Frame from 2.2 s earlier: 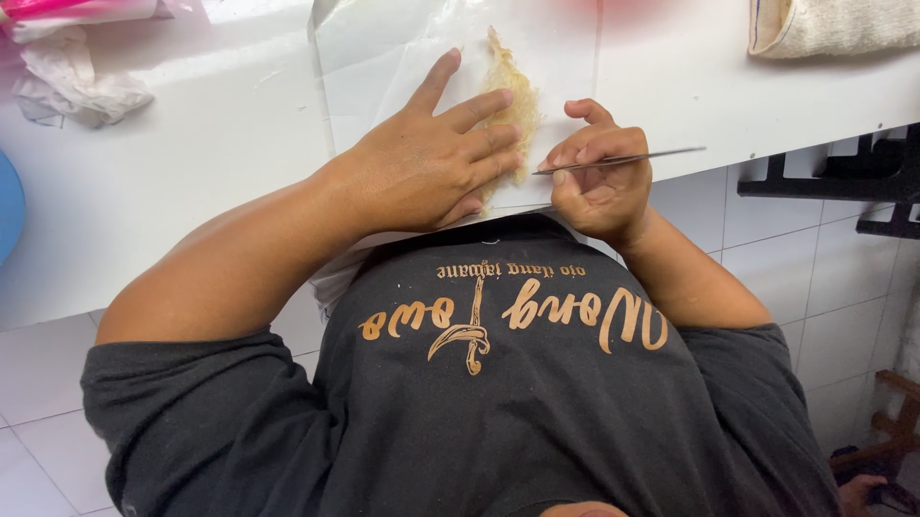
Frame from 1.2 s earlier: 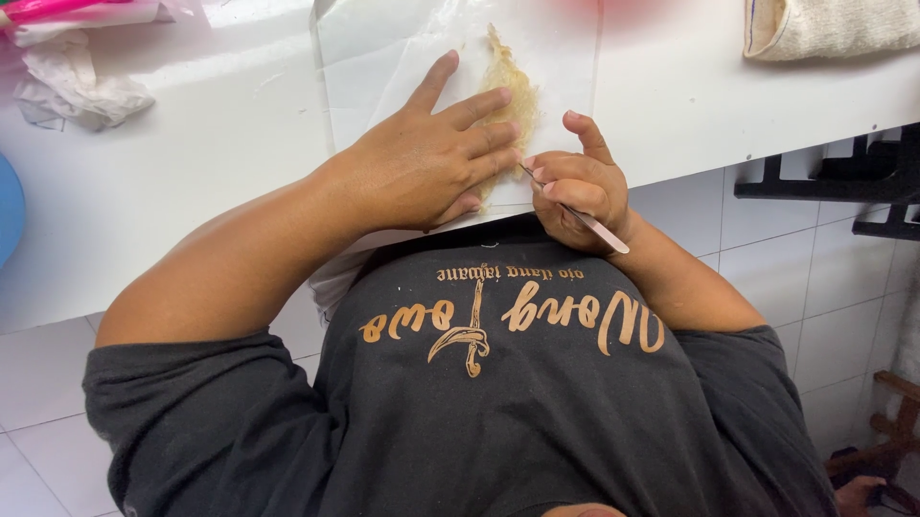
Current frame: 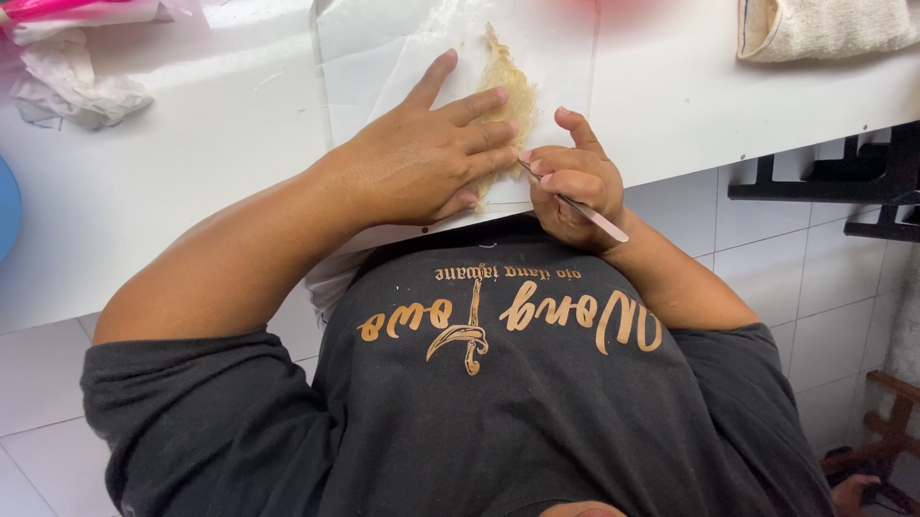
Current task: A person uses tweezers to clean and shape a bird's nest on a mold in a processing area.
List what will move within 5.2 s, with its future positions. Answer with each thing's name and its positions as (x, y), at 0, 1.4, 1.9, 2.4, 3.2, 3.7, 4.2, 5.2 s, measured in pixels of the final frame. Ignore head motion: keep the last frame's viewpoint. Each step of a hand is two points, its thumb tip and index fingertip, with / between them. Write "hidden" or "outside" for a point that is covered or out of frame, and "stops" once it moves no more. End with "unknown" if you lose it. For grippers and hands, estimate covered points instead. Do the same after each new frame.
metal tweezers: (572, 201) (590, 197) (615, 188) (833, 8) (562, 200) (568, 197) (573, 183) (582, 153)
pale yellow bird's nest: (505, 113) (504, 114) (504, 114) (496, 117) (499, 114) (499, 115) (492, 131) (490, 134)
left hand: (475, 205)/(518, 154) (476, 211)/(513, 154) (480, 206)/(513, 150) (443, 173)/(473, 121) (453, 213)/(476, 195) (455, 214)/(481, 194) (460, 192)/(493, 152) (465, 196)/(499, 141)
right hand: (539, 177)/(549, 185) (550, 176)/(564, 182) (571, 163)/(594, 175) (750, 12)/outside (517, 187)/(535, 190) (521, 181)/(539, 188) unknown

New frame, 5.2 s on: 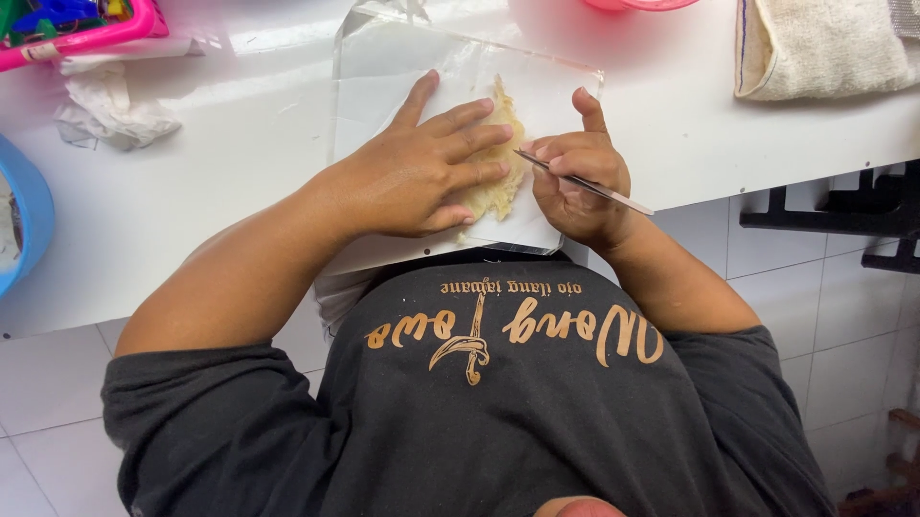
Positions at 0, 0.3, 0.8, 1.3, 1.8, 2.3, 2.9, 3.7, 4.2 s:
metal tweezers: (584, 182) (566, 179) (695, 153) (603, 142) (597, 153) (584, 155) (583, 161) (595, 156) (585, 160)
left hand: (471, 219)/(505, 168) (471, 219)/(505, 168) (486, 209)/(508, 163) (487, 215)/(523, 150) stops
right hand: (541, 162)/(557, 169) (527, 163)/(540, 163) (653, 99)/(679, 124) (556, 139)/(573, 131) (555, 142)/(570, 140) (545, 146)/(556, 140) (550, 142)/(553, 146) (560, 145)/(570, 143) (548, 144)/(557, 145)

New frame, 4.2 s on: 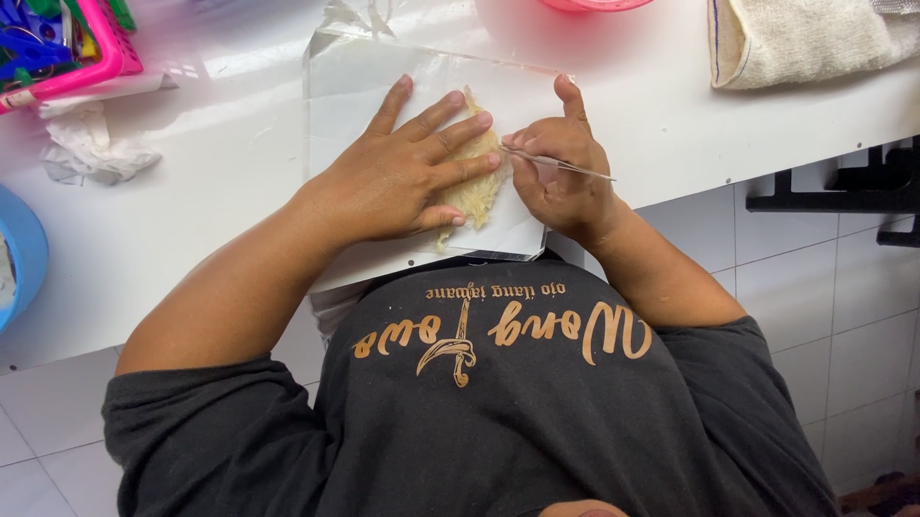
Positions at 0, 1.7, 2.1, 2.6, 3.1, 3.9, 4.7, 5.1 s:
metal tweezers: (556, 164) (675, 25) (790, 75) (567, 150) (557, 163) outside (550, 149) (556, 144)
pale yellow bird's nest: (476, 167) (465, 150) (465, 150) (469, 138) (469, 137) (458, 146) (466, 138) (467, 137)
left hand: (463, 221)/(499, 158) (449, 159)/(457, 96) (449, 174)/(460, 137) (464, 213)/(489, 153) (464, 214)/(487, 154) (435, 167)/(451, 124) (452, 214)/(477, 161) (452, 209)/(480, 156)
right hand: (520, 150)/(526, 151) (653, 16)/(643, 4) (748, 57)/(752, 32) (522, 141)/(531, 141) (519, 149)/(523, 152) outside (505, 141)/(512, 140) (513, 140)/(519, 137)

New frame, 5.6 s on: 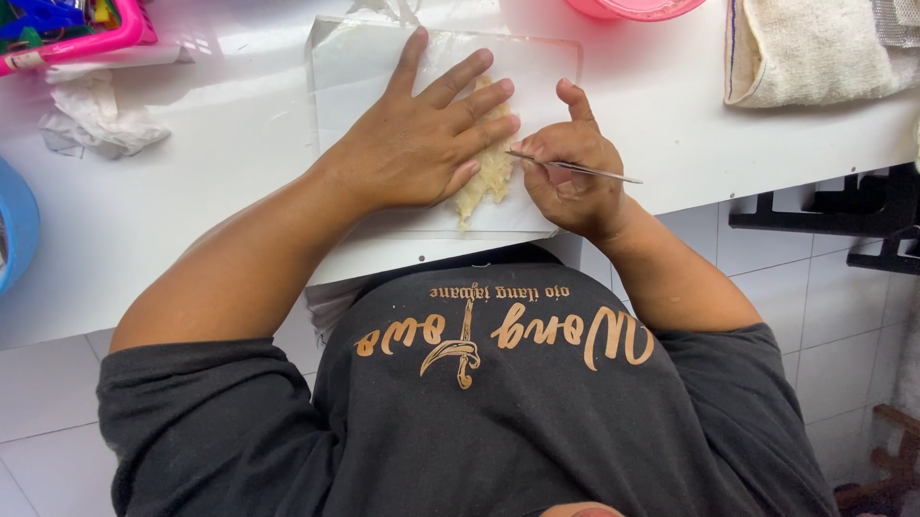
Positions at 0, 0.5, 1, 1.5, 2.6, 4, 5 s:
metal tweezers: (574, 167) (572, 156) (569, 160) (715, 50) (563, 151) (573, 144) (590, 143)
left hand: (478, 166)/(514, 122) (478, 164)/(513, 122) (467, 193)/(493, 162) (464, 182)/(489, 157) (459, 187)/(485, 149) (472, 199)/(504, 148) (473, 200)/(504, 150)
right hand: (535, 153)/(538, 156) (526, 152)/(537, 141) (527, 148)/(538, 149) (679, 19)/(682, 20) (529, 136)/(535, 134) (541, 134)/(540, 129) (556, 126)/(563, 123)

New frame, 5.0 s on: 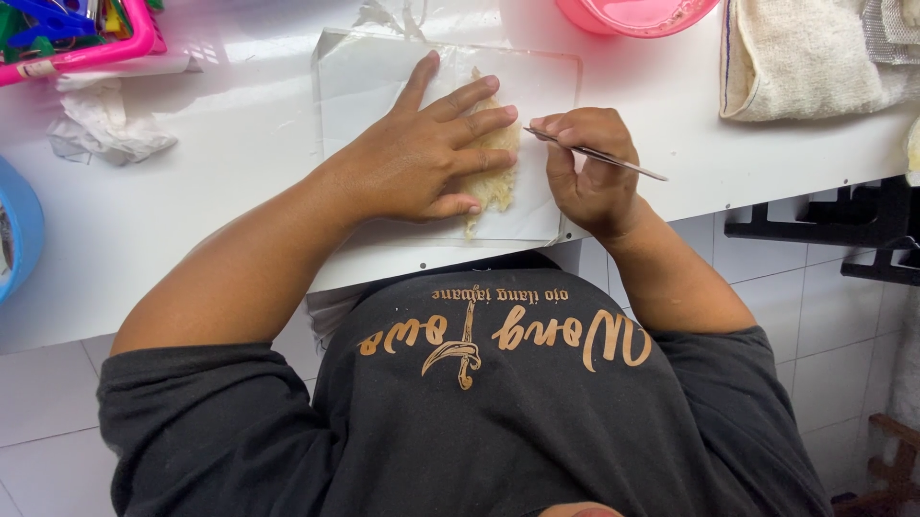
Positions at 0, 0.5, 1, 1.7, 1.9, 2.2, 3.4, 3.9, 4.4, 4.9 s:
metal tweezers: (595, 154) (699, 121) (573, 162) (595, 150) (581, 150) (580, 148) (561, 160) (571, 166) (576, 142) (580, 117)
left hand: (478, 207)/(509, 159) (480, 203)/(510, 156) (481, 204)/(510, 157) (481, 205)/(511, 157) (480, 206)/(511, 156) (481, 205)/(512, 156) (464, 198)/(489, 152) (465, 199)/(487, 154) (461, 183)/(478, 141) (477, 190)/(508, 132)
right hand: (561, 137)/(569, 134) (659, 100)/(673, 89) (549, 150)/(544, 144) (559, 140)/(561, 135) (552, 144)/(552, 138) (550, 144)/(549, 136) (531, 152)/(529, 142) (545, 153)/(547, 151) unknown

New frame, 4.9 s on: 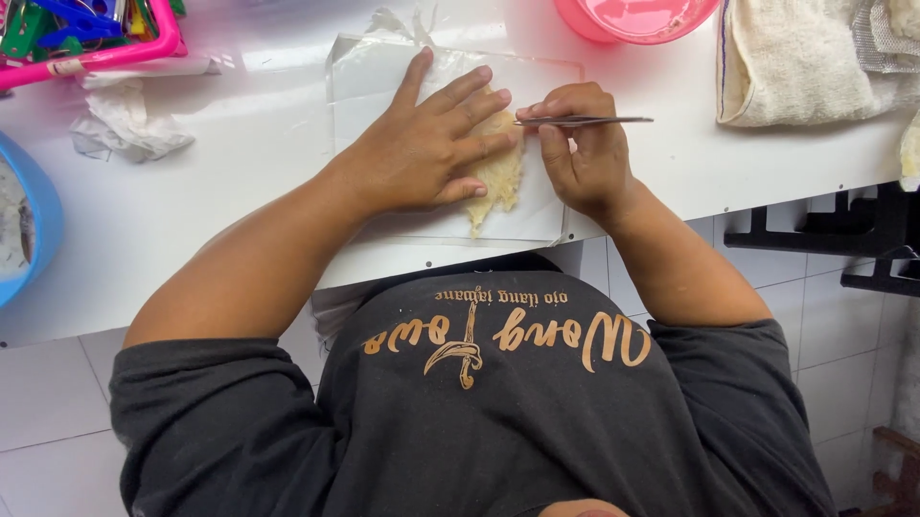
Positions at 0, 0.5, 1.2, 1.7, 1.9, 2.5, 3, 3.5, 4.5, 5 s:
metal tweezers: (582, 121) (582, 131) (572, 142) (568, 146) (564, 142) (578, 137) (571, 138) (564, 138) (580, 121) (732, 93)
right hand: (548, 122)/(548, 109) (551, 125)/(551, 119) (542, 135)/(542, 129) (543, 135)/(540, 132) (538, 135)/(537, 126) (548, 129)/(548, 122) (543, 129)/(543, 122) (542, 124)/(539, 124) (548, 116)/(547, 108) (680, 61)/(701, 45)

